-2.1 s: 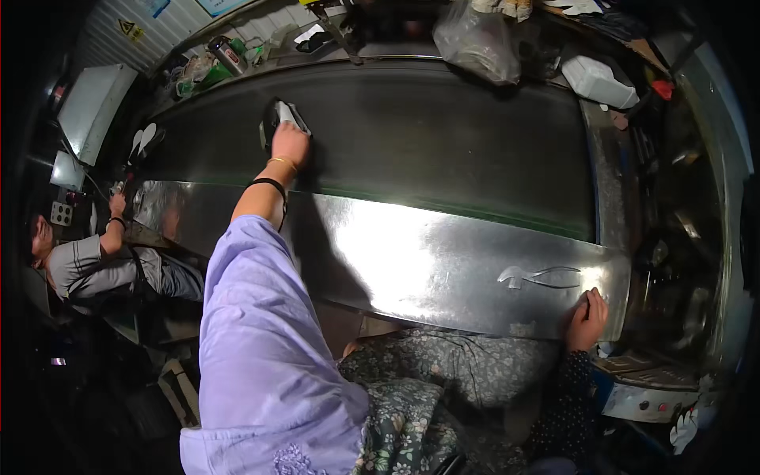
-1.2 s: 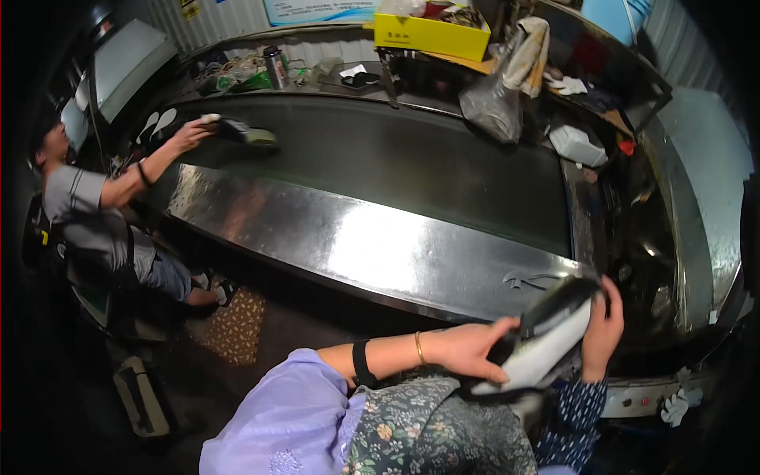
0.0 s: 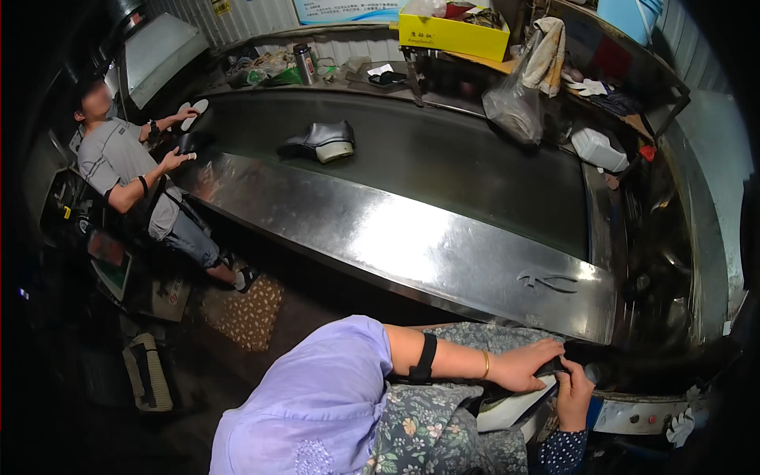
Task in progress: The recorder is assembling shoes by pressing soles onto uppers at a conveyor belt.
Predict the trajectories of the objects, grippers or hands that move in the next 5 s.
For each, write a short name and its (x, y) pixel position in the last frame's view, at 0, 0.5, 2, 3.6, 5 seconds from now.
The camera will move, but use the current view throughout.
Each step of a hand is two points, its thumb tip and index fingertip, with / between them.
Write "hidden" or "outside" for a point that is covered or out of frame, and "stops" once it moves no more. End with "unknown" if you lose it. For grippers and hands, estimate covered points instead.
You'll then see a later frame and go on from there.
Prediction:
black shoe with white insole: (520, 401) (536, 379) (534, 397) stops
left hand: (539, 387)/(562, 352) (542, 354)/(551, 332) (546, 365)/(556, 342) (558, 365)/(556, 363) (564, 366)/(565, 363)
right hand: (562, 378)/(565, 363) (542, 386)/(530, 380) (531, 383)/(539, 379) (570, 364)/(561, 348) (556, 376)/(562, 358)

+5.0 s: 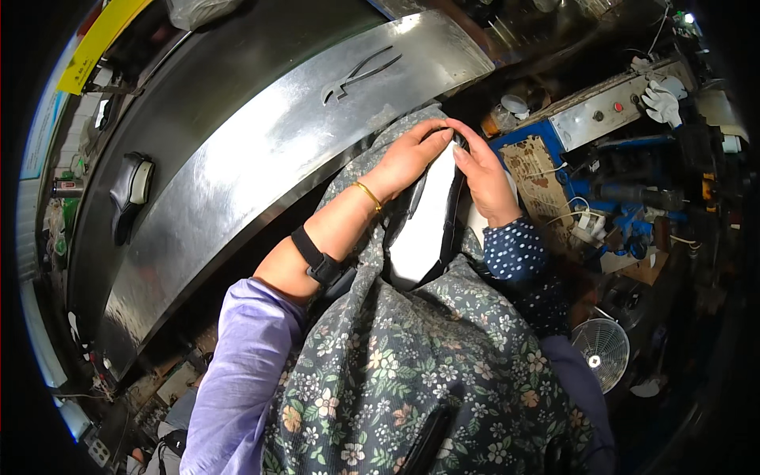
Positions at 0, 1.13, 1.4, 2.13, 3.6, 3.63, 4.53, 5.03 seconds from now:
black shoe with white insole: (427, 214) (461, 163) outside outside hidden hidden hidden hidden
black shoe with white insole: (131, 194) (131, 194) (131, 194) (135, 186) (415, 206) (419, 204) (426, 188) (419, 196)
left hand: (450, 132)/(452, 126) (339, 119)/(327, 90) (340, 119)/(330, 92) (157, 168)/(137, 166) (447, 85)/(458, 113) (450, 85)/(462, 115) (425, 138)/(423, 99) (431, 150)/(419, 122)
right hand: (454, 148)/(442, 125) (531, 177)/(504, 170) (485, 3)/(484, 3) (432, 175)/(424, 160) (437, 152)/(429, 118) (440, 152)/(433, 119) (453, 185)/(449, 180) (440, 179)/(430, 191)

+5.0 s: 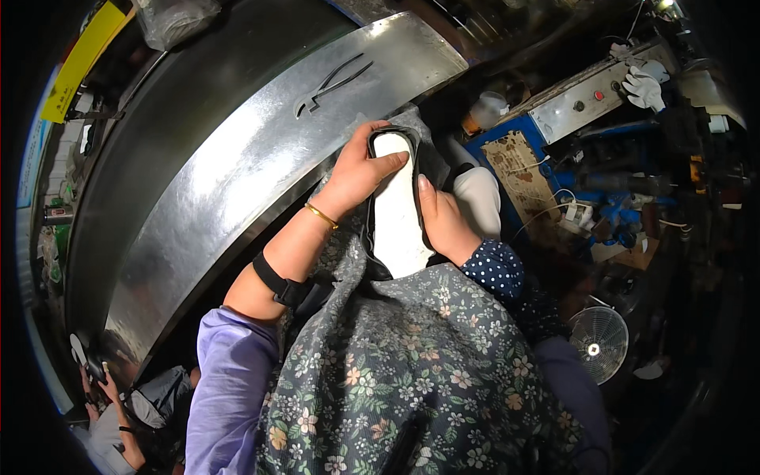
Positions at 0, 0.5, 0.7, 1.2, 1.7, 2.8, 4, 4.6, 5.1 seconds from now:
black shoe with white insole: (395, 204) (404, 205) (404, 208) (390, 192) (390, 192) (383, 206) (449, 256) (448, 9) outside
left hand: (404, 157)/(392, 129) (409, 152)/(393, 126) (400, 144)/(399, 121) (371, 143)/(353, 157) (355, 177)/(349, 179) (401, 129)/(416, 126) (446, 206)/(456, 179) (338, 121)/(324, 95) (336, 121)/(323, 94)
right hand: (416, 185)/(408, 197) (427, 202)/(415, 196) (412, 209)/(420, 189) (391, 187)/(414, 164) (393, 196)/(417, 165) (427, 128)/(399, 124) (515, 239)/(495, 230) (459, 15)/(476, 4) (376, 158)/(368, 145)

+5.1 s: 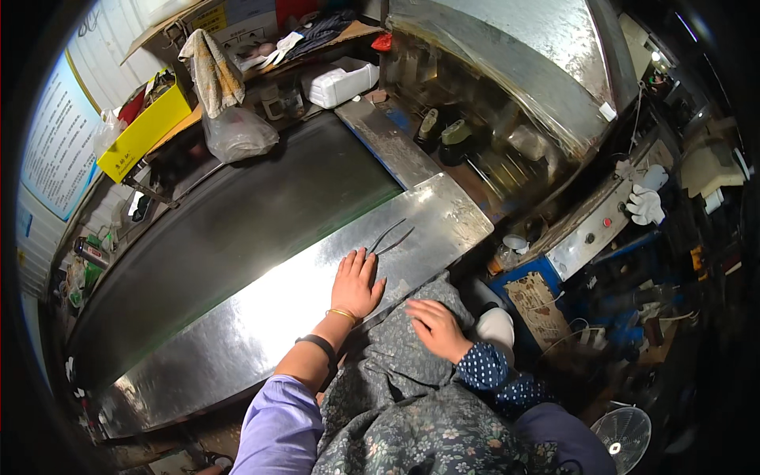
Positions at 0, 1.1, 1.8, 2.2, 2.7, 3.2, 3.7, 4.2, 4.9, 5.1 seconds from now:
left hand: (382, 280)/(372, 254) (377, 273)/(366, 249) (382, 279)/(371, 257) (392, 280)/(382, 256) (389, 280)/(377, 255) (380, 283)/(378, 269) (380, 278)/(373, 261) (377, 285)/(361, 258) unknown
right hand: (415, 320)/(409, 309) (495, 322)/(490, 324) (493, 309)/(495, 297) (251, 438)/(221, 435) (270, 402)/(255, 389) (319, 288)/(318, 280) (364, 262)/(360, 258) (422, 312)/(418, 303) stops

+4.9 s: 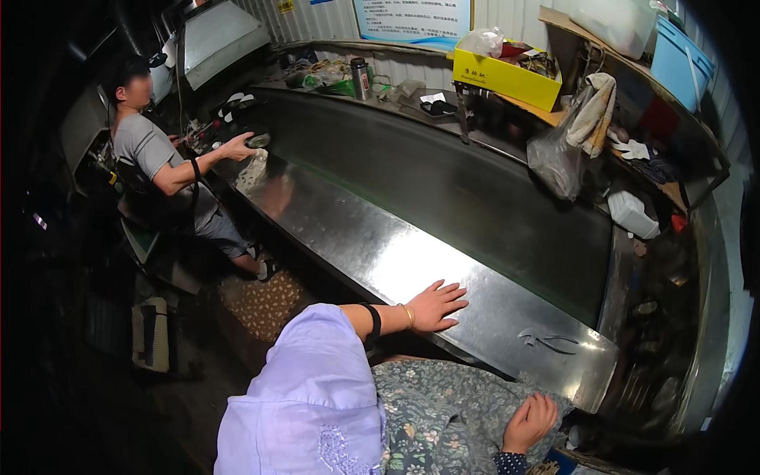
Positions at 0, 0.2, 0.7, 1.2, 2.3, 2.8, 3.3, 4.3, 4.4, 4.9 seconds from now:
black shoe with white insole: (255, 142) (255, 142) (255, 142) (400, 160) (534, 450) (515, 447) (503, 443) (513, 435) stops
right hand: (529, 403)/(530, 400) (528, 405)/(531, 400) (529, 405)/(531, 402) (524, 393)/(527, 389) (567, 439)/(579, 433) (504, 463)/(504, 457) (514, 441)/(517, 440) (499, 431)/(523, 430) (500, 431)/(524, 429) (491, 443)/(521, 437)

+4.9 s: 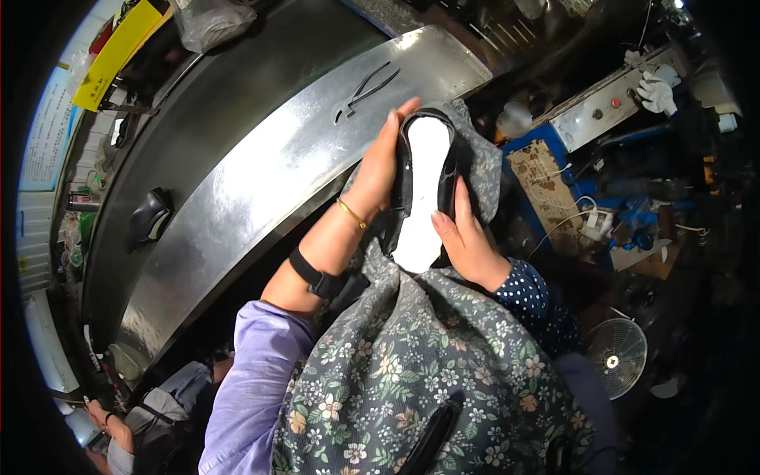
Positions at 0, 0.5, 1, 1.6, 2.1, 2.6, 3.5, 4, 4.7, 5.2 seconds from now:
black shoe with white insole: (423, 190) (431, 200) (429, 195) (511, 255) (506, 57) hidden hidden hidden hidden hidden
black shoe with white insole: (148, 218) (148, 218) (148, 218) (148, 218) (148, 218) (148, 218) (179, 148) (428, 138) (452, 197) (457, 201)
left hand: (392, 111)/(424, 111) (439, 138)/(453, 128) (456, 169)/(445, 119) (489, 239)/(499, 211) (321, 201)/(325, 198) (194, 203)/(180, 203) (177, 167)/(189, 166) (397, 173)/(394, 107) (455, 156)/(441, 122) (444, 147)/(428, 115)
right hand: (439, 213)/(456, 172) (446, 128)/(425, 129) (452, 135)/(439, 116) (556, 252)/(533, 236) (546, 55)/(535, 50) (479, 88)/(476, 81) (514, 145)/(505, 137) (473, 99)/(464, 77) (463, 188)/(457, 175) (447, 172)/(458, 150)

